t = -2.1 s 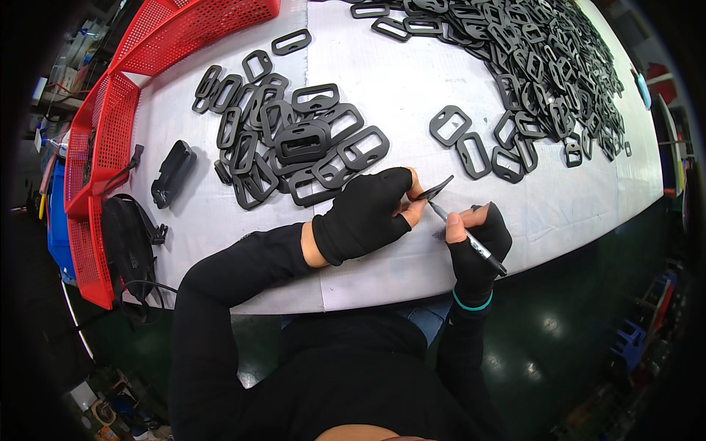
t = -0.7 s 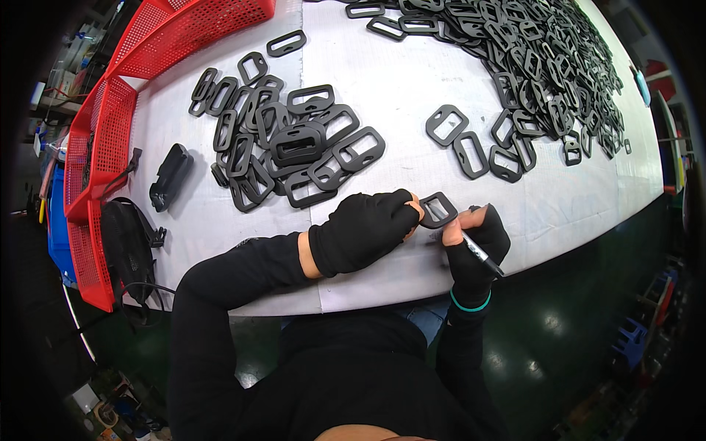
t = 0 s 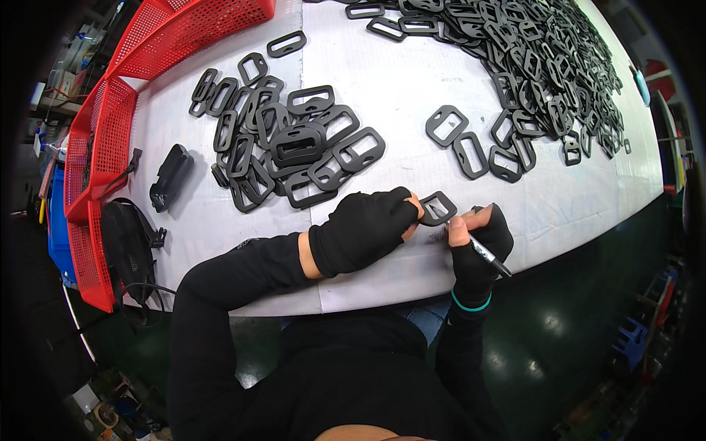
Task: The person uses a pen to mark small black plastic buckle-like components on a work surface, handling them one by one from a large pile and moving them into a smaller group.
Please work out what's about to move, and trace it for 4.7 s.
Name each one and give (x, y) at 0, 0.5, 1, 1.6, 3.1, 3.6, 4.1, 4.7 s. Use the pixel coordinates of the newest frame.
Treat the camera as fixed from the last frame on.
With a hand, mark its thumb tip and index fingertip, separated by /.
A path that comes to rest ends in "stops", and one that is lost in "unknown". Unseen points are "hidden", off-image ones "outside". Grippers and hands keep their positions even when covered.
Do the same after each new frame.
grey and black marker pen: (477, 245) (482, 240) (482, 239) (468, 233) (466, 243) (476, 244) (475, 239) (478, 234)
black plastic buckle frame: (434, 209) (410, 179) (407, 180) (429, 177) (434, 203) (435, 203) (343, 123) (343, 123)
left hand: (405, 225)/(415, 214) (407, 173)/(395, 166) (404, 172)/(406, 159) (422, 189)/(412, 184) (404, 220)/(415, 208) (408, 220)/(417, 208) (293, 107)/(288, 105) (450, 127)/(435, 111)
right hand: (453, 219)/(464, 226) (465, 216)/(475, 225) (467, 214)/(476, 224) (452, 211)/(463, 219) (445, 217)/(454, 220) (452, 217)/(462, 222) (456, 214)/(468, 222) (463, 209)/(473, 218)

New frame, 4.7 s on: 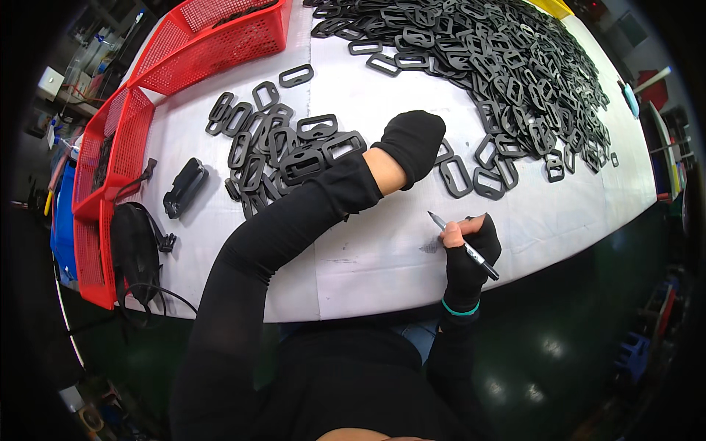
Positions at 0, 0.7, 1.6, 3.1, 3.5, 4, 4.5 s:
grey and black marker pen: (464, 246) (467, 243) (455, 245) (454, 257) (453, 257) (466, 253) (469, 253)
black plastic buckle frame: (441, 151) (441, 146) (419, 195) (426, 220) (426, 221) (410, 202) (397, 211)
left hand: (438, 153)/(425, 138) (431, 145)/(435, 139) (413, 209)/(403, 201) (400, 236)/(408, 228) (398, 236)/(406, 228) (408, 225)/(394, 225) (395, 211)/(396, 194)
right hand: (449, 224)/(459, 232) (454, 220)/(461, 228) (440, 225)/(449, 231) (434, 233)/(443, 235) (433, 234)/(444, 235) (448, 231)/(460, 239) (455, 232)/(466, 239)

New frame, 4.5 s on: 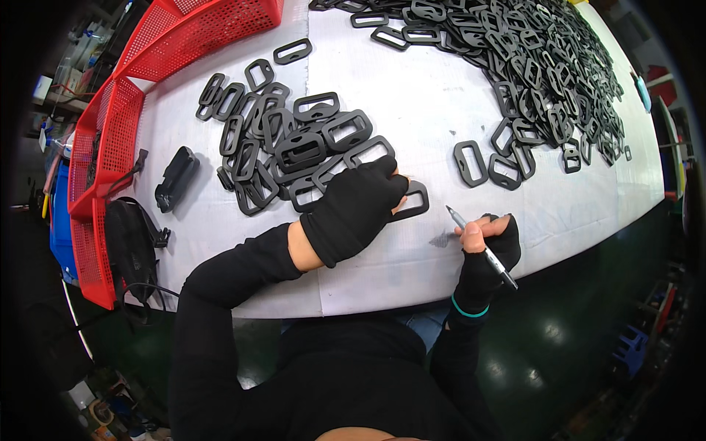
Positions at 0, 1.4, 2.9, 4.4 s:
grey and black marker pen: (482, 248) (468, 243) (472, 251) (476, 239)
black plastic buckle frame: (406, 201) (435, 198) hidden (339, 151)
black plastic buckle frame: (470, 163) (470, 163) (470, 163) (436, 191)
left hand: (403, 200)/(405, 181) (419, 212)/(413, 203) (331, 115)/(330, 107) (428, 197)/(422, 190)
right hand: (469, 225)/(480, 233) (448, 222)/(460, 229) (453, 231)/(466, 237) (460, 215)/(470, 225)

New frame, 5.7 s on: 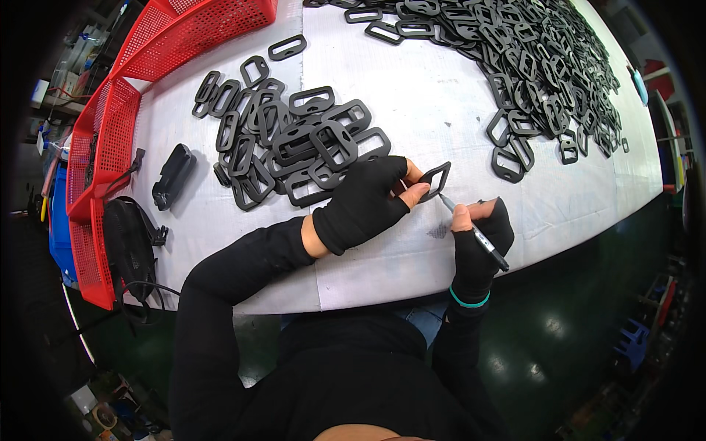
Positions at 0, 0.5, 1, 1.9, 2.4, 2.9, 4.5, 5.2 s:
black plastic buckle frame: (432, 182) (429, 178) (427, 174) (431, 180) (443, 202) (443, 201) (428, 178) (427, 178)
left hand: (426, 190)/(420, 184) (422, 183)/(414, 179) (422, 177)/(412, 177) (423, 190)/(417, 182) (415, 222)/(428, 205) (415, 222)/(429, 205) (423, 183)/(413, 179) (422, 185)/(410, 180)

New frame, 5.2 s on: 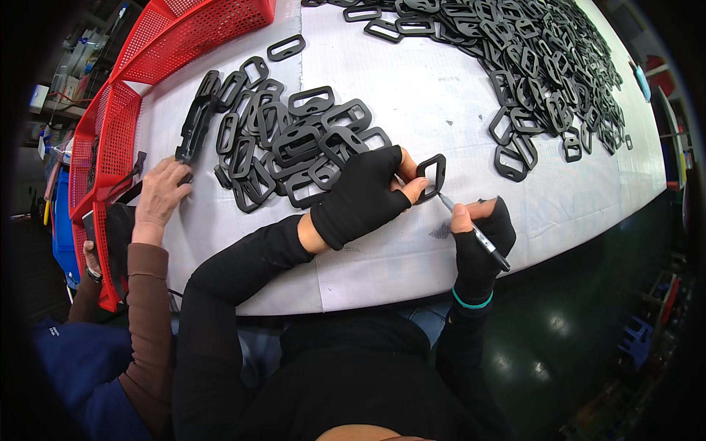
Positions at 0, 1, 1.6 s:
grey and black marker pen: (474, 230) (477, 242) (473, 250)
black plastic buckle frame: (429, 178) (442, 204) (444, 202)
left hand: (424, 185)/(412, 180) (411, 218)/(423, 208) (413, 220)/(420, 211)

